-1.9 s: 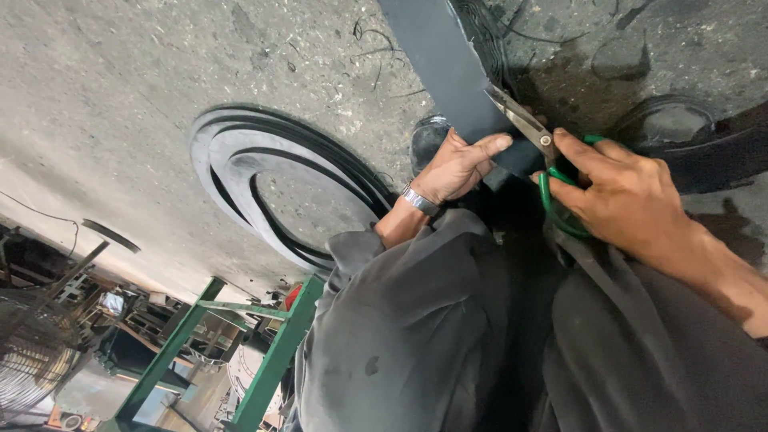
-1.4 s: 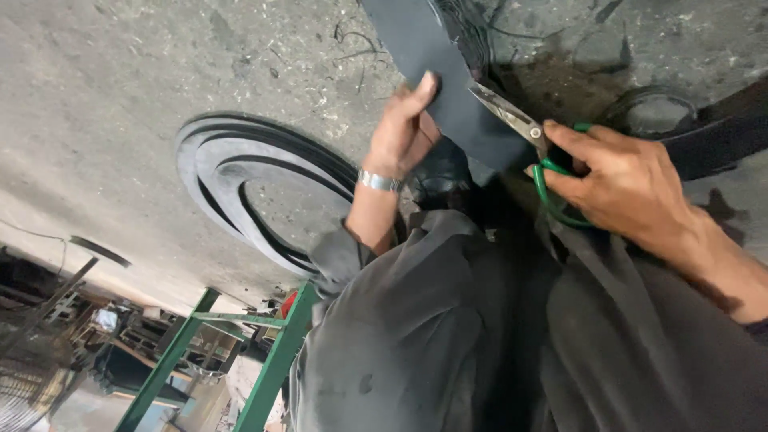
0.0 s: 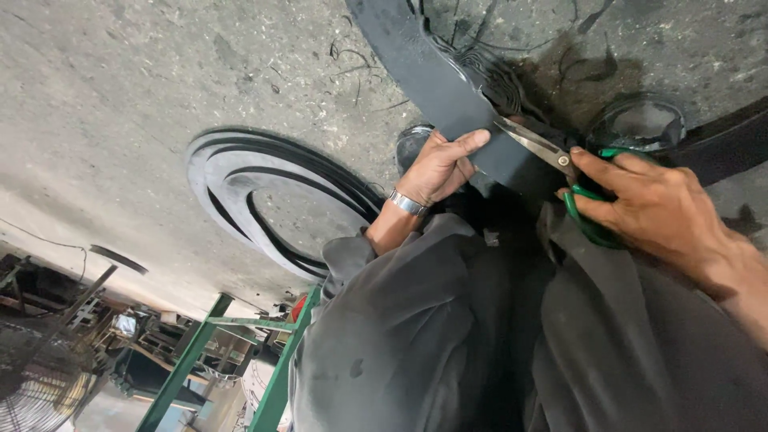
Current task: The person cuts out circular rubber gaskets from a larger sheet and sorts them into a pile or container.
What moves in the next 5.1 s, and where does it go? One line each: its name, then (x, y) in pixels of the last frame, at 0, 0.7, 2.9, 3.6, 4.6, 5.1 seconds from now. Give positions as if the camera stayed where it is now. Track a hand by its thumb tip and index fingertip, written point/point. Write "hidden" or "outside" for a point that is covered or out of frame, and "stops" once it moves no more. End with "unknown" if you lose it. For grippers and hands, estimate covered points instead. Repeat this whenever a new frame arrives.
green-handled scissors: (564, 161) (528, 141) (683, 157) (604, 131) (534, 134) (495, 124)
large black rubber ring gasket: (468, 120) (456, 110) (470, 126) (463, 128) (450, 120) (437, 115)
left hand: (482, 131)/(494, 138) (481, 134)/(488, 114) (446, 108)/(479, 90) (454, 119)/(476, 87) (472, 133)/(483, 101) (479, 133)/(491, 87)
right hand: (585, 206)/(572, 170) (535, 188)/(530, 172) (749, 189)/(766, 135) (635, 168)/(630, 116) (555, 179)/(551, 126) (508, 164)/(507, 142)

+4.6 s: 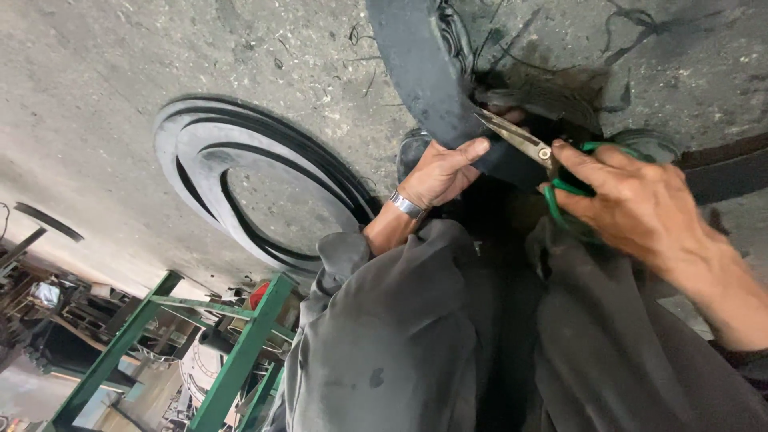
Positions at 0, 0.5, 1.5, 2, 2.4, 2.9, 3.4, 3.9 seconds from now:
green-handled scissors: (545, 154) (515, 139) (697, 204) (666, 196) (642, 190) (612, 183) (587, 179) (563, 185)
large black rubber ring gasket: (462, 126) (452, 120) (462, 122) (462, 146) (486, 152) (484, 155) stops
left hand: (483, 143)/(497, 113) (493, 145)/(508, 100) (374, 63)/(416, 43) (418, 76)/(433, 62) (464, 125)/(488, 114) (458, 130)/(483, 116) (463, 141)/(482, 125) (470, 148)/(485, 136)
right hand: (558, 199)/(562, 148) (521, 180)/(523, 158) (696, 203)/(695, 186) unknown

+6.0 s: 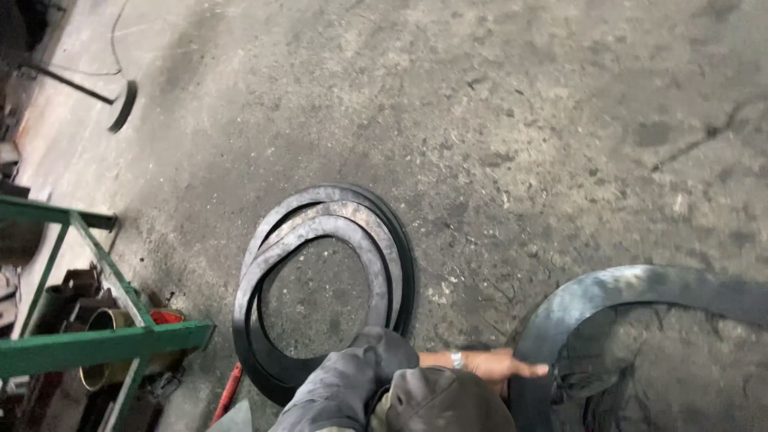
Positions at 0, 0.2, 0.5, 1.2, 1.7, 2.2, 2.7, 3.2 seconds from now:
large black rubber ring gasket: (594, 292) (552, 342) (540, 407) (539, 412) (539, 408) (536, 404) (537, 402) (542, 404)
left hand: (537, 373)/(521, 388) (525, 375)/(532, 384) (535, 365)/(555, 388) (540, 385)/(555, 394) (543, 390)/(557, 395) (538, 363)/(552, 381) (544, 373)/(557, 380) (548, 385)/(561, 387)

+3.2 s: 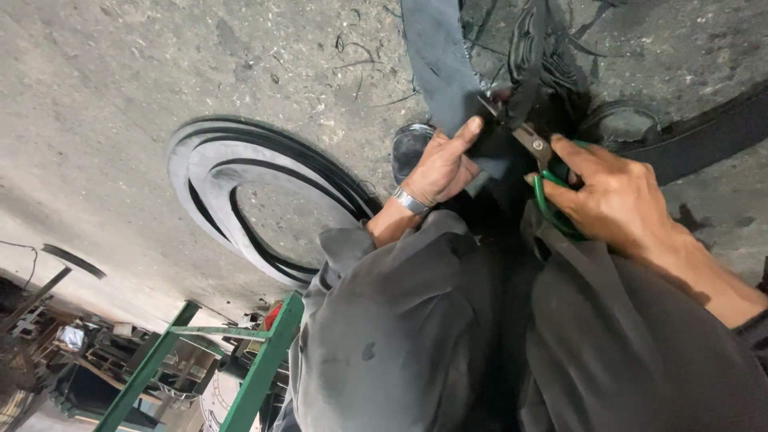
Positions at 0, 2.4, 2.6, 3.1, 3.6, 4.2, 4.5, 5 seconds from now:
green-handled scissors: (539, 146) hidden (589, 162) (549, 161) (522, 149) (504, 128) (507, 119) (649, 18)
large black rubber ring gasket: (486, 142) (484, 143) (489, 141) (485, 148) (491, 149) (467, 124) (461, 122) (487, 148)
left hand: (473, 120)/(492, 99) (436, 115)/(468, 103) (450, 130)/(465, 106) (461, 141)/(471, 121) (469, 144)/(477, 119) (487, 140)/(503, 108) (484, 140)/(492, 145) (460, 129)/(492, 105)

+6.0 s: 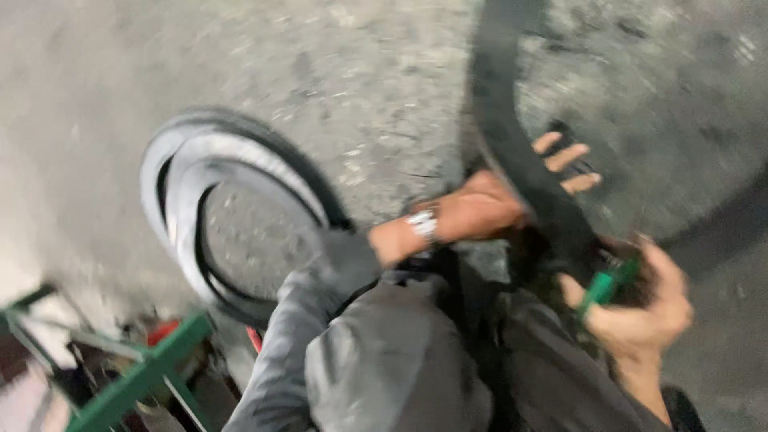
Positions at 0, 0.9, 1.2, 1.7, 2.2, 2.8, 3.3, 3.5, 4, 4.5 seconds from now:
green-handled scissors: (614, 270) hidden hidden hidden (530, 247) (568, 273) (681, 303) (648, 279) (614, 182) (643, 206)
large black rubber ring gasket: (534, 186) (393, 180) (393, 180) (393, 180) (393, 180) (540, 224) (673, 284) (543, 265) (677, 285) outside
bunch of black rubber trimmings: (564, 150) (510, 179) (316, 214) hidden hidden hidden hidden hidden hidden hidden
left hand: (546, 209)/(587, 178) (495, 198)/(496, 182) (322, 241)/(304, 220) outside unknown

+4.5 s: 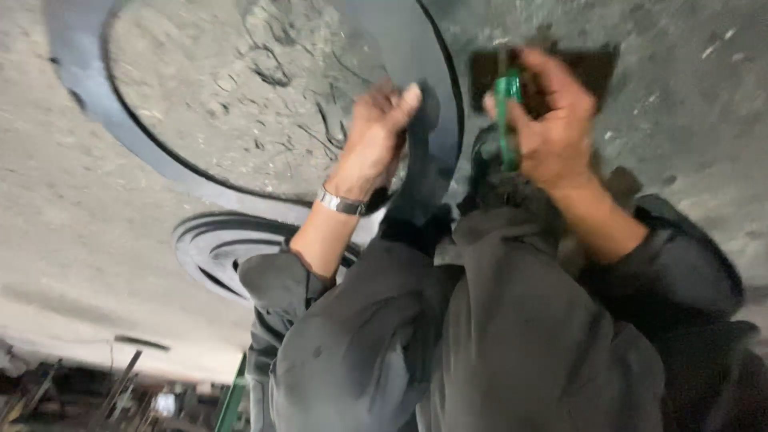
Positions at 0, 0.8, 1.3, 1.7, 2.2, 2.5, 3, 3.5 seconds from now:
green-handled scissors: (506, 84) (480, 126) (471, 114) (464, 103) (451, 81) (470, 114) (475, 128) (457, 89)
large black rubber ring gasket: (426, 168) (340, 44) (362, 66) (350, 74) (374, 100) (325, 84) (325, 77) (326, 83)
left hand: (415, 92)/(418, 86) (392, 53)/(391, 27) (396, 62)/(394, 39) (398, 69)/(398, 49) (409, 101)/(409, 85) (372, 74)/(388, 59) (380, 66)/(387, 48) (383, 69)/(388, 52)
right hand: (497, 97)/(505, 57) (477, 161)/(495, 119) (460, 153)/(484, 112) (455, 142)/(478, 104) (448, 118)/(466, 80) (468, 145)/(481, 107) (470, 160)/(489, 123) (450, 131)/(472, 84)

